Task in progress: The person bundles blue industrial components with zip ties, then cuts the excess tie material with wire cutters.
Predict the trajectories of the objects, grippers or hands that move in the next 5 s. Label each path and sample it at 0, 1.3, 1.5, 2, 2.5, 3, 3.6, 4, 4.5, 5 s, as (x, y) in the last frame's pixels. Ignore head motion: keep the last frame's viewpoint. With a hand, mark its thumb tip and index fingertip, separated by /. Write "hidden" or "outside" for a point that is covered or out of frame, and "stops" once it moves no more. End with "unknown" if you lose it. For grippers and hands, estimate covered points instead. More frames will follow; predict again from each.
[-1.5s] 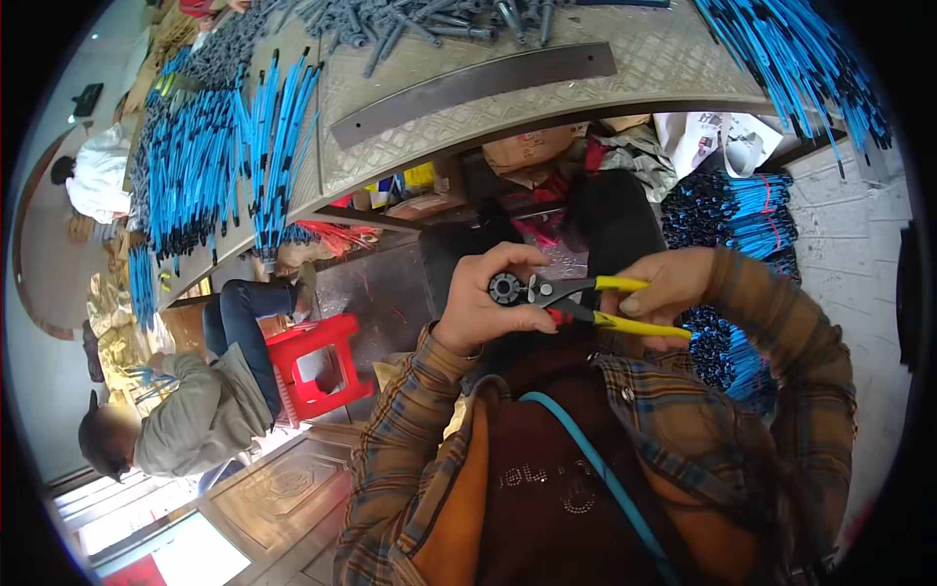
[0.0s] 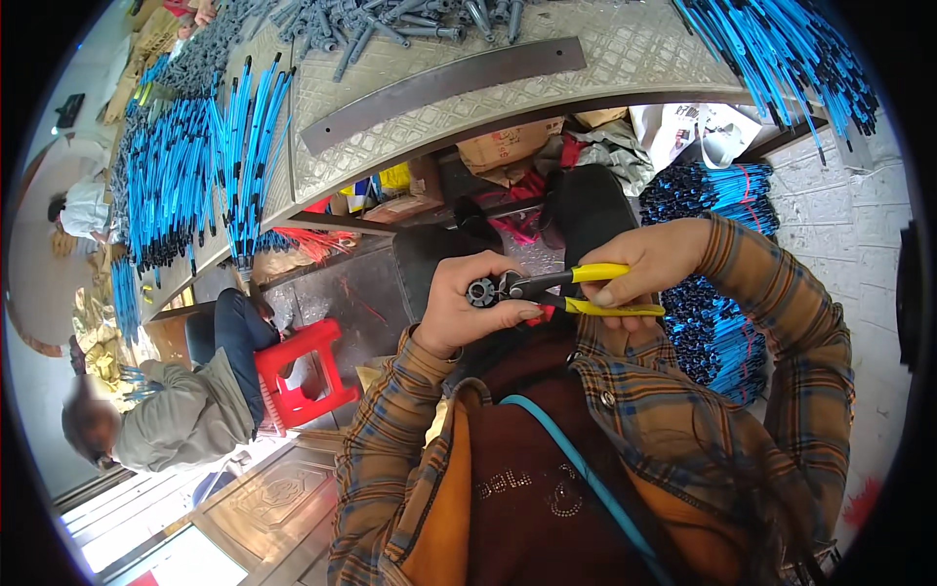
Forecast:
yellow-handled wire cutters: (559, 290) (484, 229) (455, 275) (429, 270) (426, 279) (397, 263) (442, 320) (466, 378) (415, 259) (467, 223)
bundle of blue ribs with black tips: (498, 299) (459, 292) (441, 324) (435, 319) (432, 317) (412, 326) (430, 358) (457, 383) (418, 315) (437, 303)
left hand: (533, 316)/(521, 284) (371, 256)/(423, 200) (330, 321)/(396, 232) (439, 317)/(424, 284) (438, 316)/(428, 276) (421, 331)/(413, 297) (461, 361)/(446, 340) (491, 382)/(475, 344) (449, 309)/(432, 289) (457, 280)/(438, 266)
right hand: (597, 306)/(595, 310) (516, 269)/(515, 245) (470, 304)/(467, 283) (450, 306)/(447, 278) (446, 313)/(434, 286) (423, 315)/(400, 270) (457, 355)/(432, 323) (477, 385)/(463, 377) (454, 294)/(431, 264) (514, 208)/(489, 192)

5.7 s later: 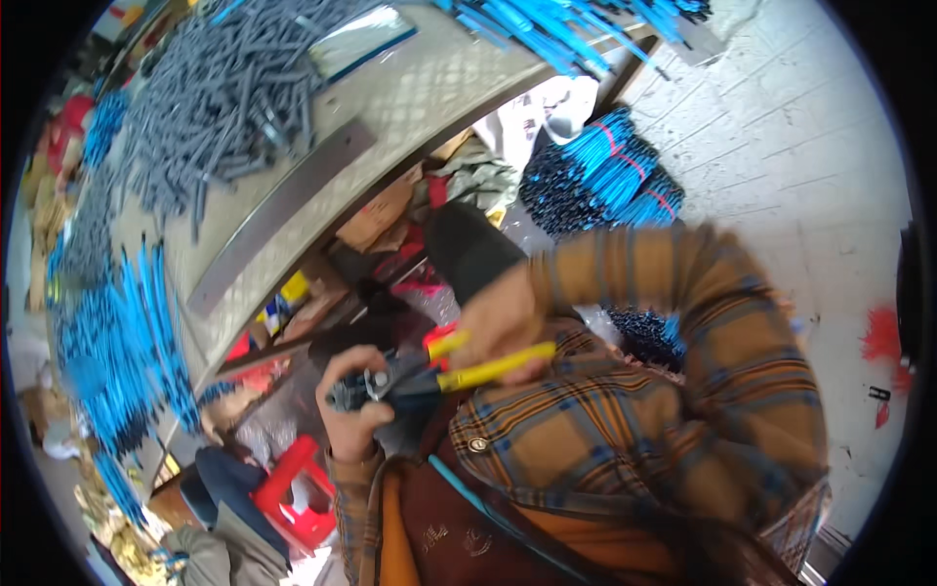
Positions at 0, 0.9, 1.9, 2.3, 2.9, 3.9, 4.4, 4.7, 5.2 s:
yellow-handled wire cutters: (436, 368) (442, 368) (407, 338) (444, 373) (428, 361) (436, 378) (390, 350) (395, 356) (423, 249)
bundle of blue ribs with black tips: (366, 393) (345, 424) (338, 415) (347, 416) (345, 422) (352, 432) (357, 422) (362, 425) (342, 420)
left hand: (392, 408)/(367, 364) (369, 441)/(350, 398) (350, 424)/(331, 367) (362, 438)/(354, 370) (371, 429)/(360, 380) (380, 435)/(368, 406) (358, 408)/(336, 383) (364, 417)/(342, 390) (340, 406)/(324, 391)
right hand: (459, 369)/(475, 384) (453, 403)/(394, 376) (446, 405)/(425, 400) (446, 390)/(452, 407) (418, 391)/(439, 391) (433, 423)/(444, 410) (411, 394)/(407, 358) (414, 415)/(418, 377) (446, 307)/(434, 275)

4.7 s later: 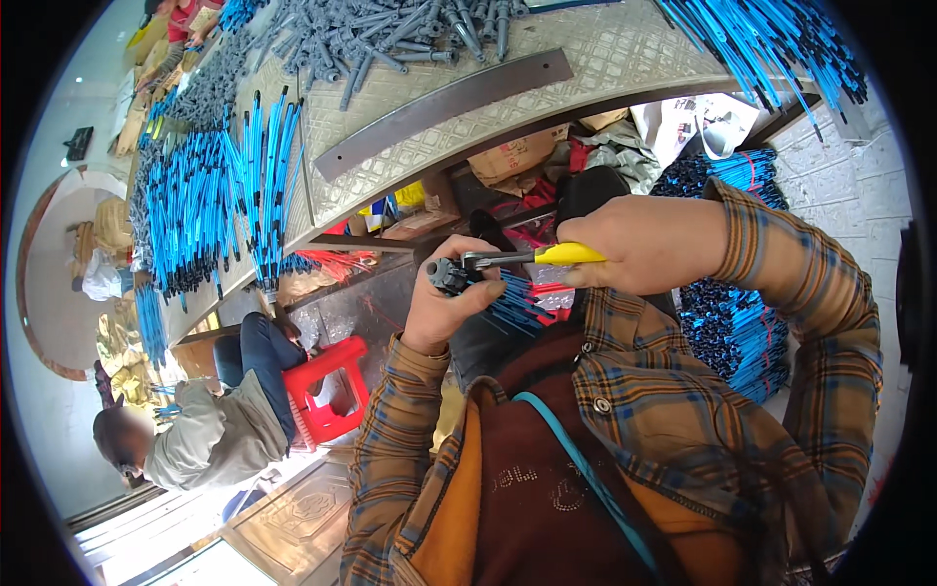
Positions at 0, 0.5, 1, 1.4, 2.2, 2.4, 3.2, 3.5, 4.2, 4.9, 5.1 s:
yellow-handled wire cutters: (533, 256) (595, 174) (646, 46) stops
bundle of blue ribs with black tips: (495, 293) (475, 282) (438, 307) (444, 319) (616, 364) (653, 333) (528, 334) (482, 323) (450, 325) (450, 324) (446, 339)
left hand: (501, 286)/(492, 252) (481, 268)/(471, 247) (287, 290)/(298, 269) (372, 299)/(401, 279) (588, 363)/(584, 362) (629, 323)/(625, 327) (509, 315)/(509, 317) (458, 314)/(452, 307) (418, 299)/(402, 263) (403, 307)/(406, 297) (420, 318)/(412, 307)
right hand: (572, 289)/(582, 260) (640, 204)/(639, 175) (544, 252)/(499, 187) (465, 362)/(409, 327) (653, 383)/(601, 332) (681, 350)/(658, 295) (535, 340)/(541, 317) (493, 327)/(492, 304) (482, 346)/(472, 326) (456, 339)/(451, 319) (455, 346)/(443, 323)

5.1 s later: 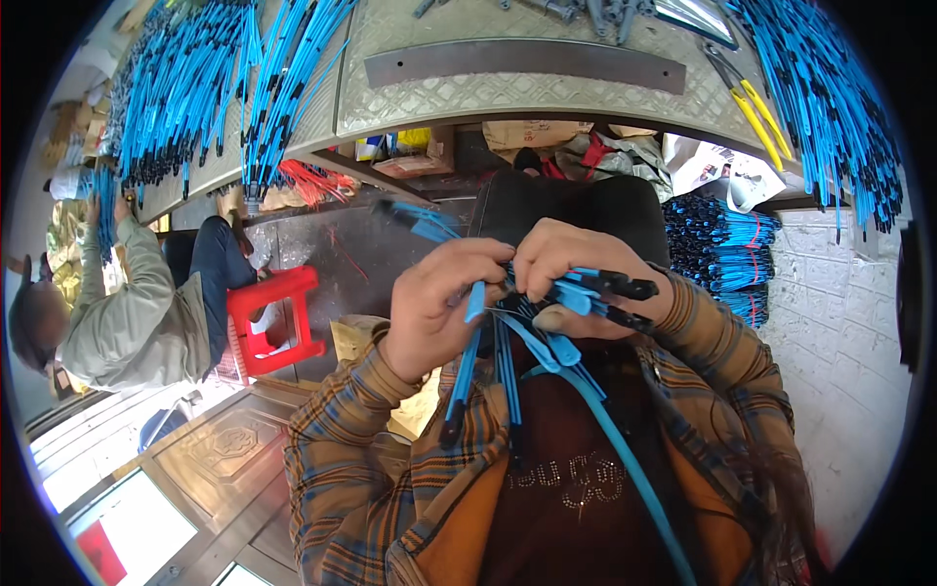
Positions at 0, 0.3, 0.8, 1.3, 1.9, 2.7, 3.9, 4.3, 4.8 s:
bundle of blue ribs with black tips: (527, 315) (548, 307) (549, 301) (540, 307) (542, 265) (551, 317) (574, 317) (575, 295) (588, 295)
left hand: (485, 279)/(487, 263) (521, 282)/(523, 270) (523, 287)/(522, 275) (514, 302)/(510, 284) (512, 279)/(515, 247) (532, 276)/(538, 295) (571, 301)/(570, 296) (567, 286)/(569, 280) (576, 280)/(582, 274)
right hand: (542, 326)/(538, 296) (562, 311)/(562, 284) (571, 303)/(562, 284) (568, 309)/(557, 290) (555, 285)/(546, 246) (596, 289)/(539, 227) (584, 339)/(581, 308) (585, 326)/(581, 298) (594, 298)/(574, 287)

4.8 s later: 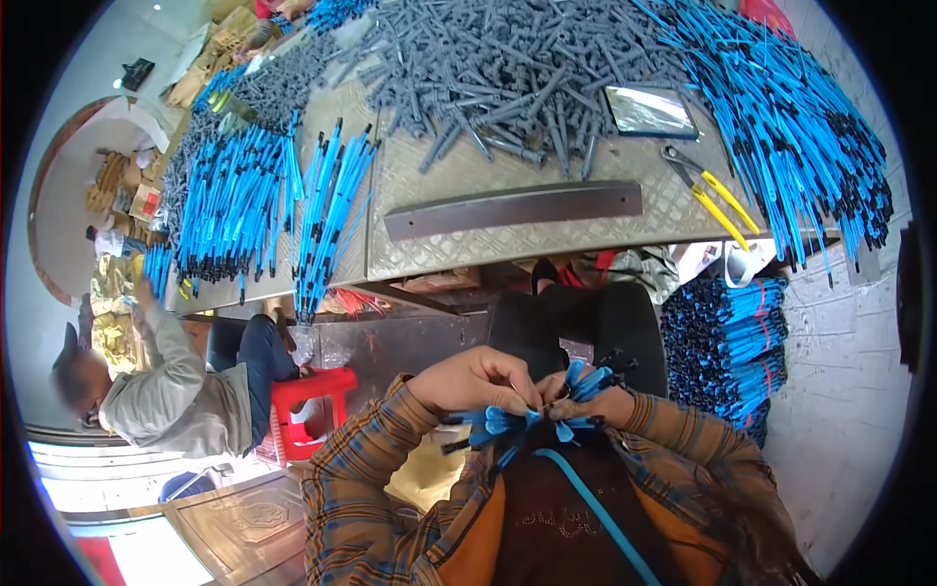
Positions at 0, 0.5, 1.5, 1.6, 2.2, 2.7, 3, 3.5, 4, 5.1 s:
bundle of blue ribs with black tips: (539, 413) (553, 411) (528, 421) (528, 421) (540, 418) (540, 424) (549, 426) (556, 428) (544, 444) (527, 346)
gray plastic tube with notched hub: (436, 145) (431, 141) (520, 410) (521, 411) (526, 406) (523, 418) (530, 416) (534, 422) (534, 446) (515, 341)
left hand: (522, 406)/(528, 401) (439, 120)/(432, 123) (520, 409)/(532, 398) (521, 410)/(532, 400) (517, 416)/(535, 389) (524, 437)/(536, 401) (538, 429)/(547, 401) (539, 432)/(546, 403) (529, 448)/(535, 420) (536, 370)/(520, 329)
right hand: (547, 414)/(537, 406) (557, 421)/(551, 415) (539, 426)/(543, 417) (539, 427)/(544, 417) (543, 422)/(543, 407) (541, 432)/(540, 407) (547, 428)/(540, 404) (560, 420)/(542, 402) (550, 441)/(537, 416) (518, 356)/(525, 328)

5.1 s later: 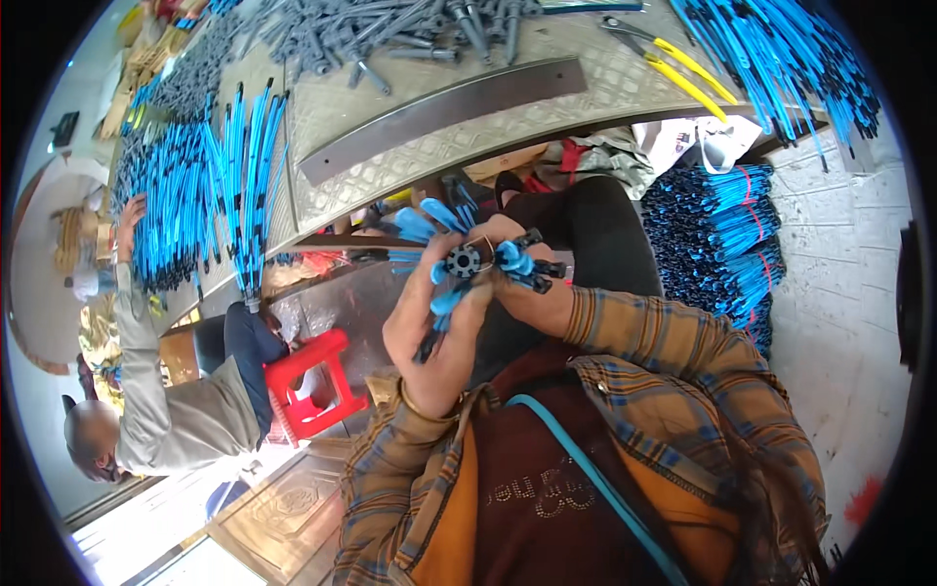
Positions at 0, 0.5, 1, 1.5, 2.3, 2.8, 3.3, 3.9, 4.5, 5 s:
yellow-handled wire cutters: (662, 60) (662, 60) (662, 60) (662, 60) (662, 60) (662, 60) (662, 60) (662, 60) (654, 53) (567, 249)
bundle of blue ribs with black tips: (471, 267) (435, 297) (451, 285) (456, 291) (470, 301) (473, 296) (465, 290) (483, 262) (464, 274) (475, 276)
gray plastic tube with notched hub: (464, 262) (432, 288) (435, 275) (448, 281) (463, 298) (466, 295) (456, 288) (476, 267) (454, 281) (464, 281)
left hand: (485, 295)/(452, 247) (450, 303)/(432, 265) (457, 295)/(443, 255) (477, 291)/(455, 262) (488, 296)/(467, 279) (494, 297)/(476, 280) (484, 286)/(469, 271) (507, 271)/(490, 253) (491, 286)/(480, 274) (513, 304)/(503, 257)
right hand: (466, 280)/(468, 244) (499, 357)/(454, 274) (486, 293)/(480, 283) (485, 297)/(486, 284) (500, 307)/(468, 276) (489, 265)/(495, 282) (491, 280)/(492, 275) (515, 272)/(506, 254) (674, 77)/(685, 67) (617, 271)/(586, 244)

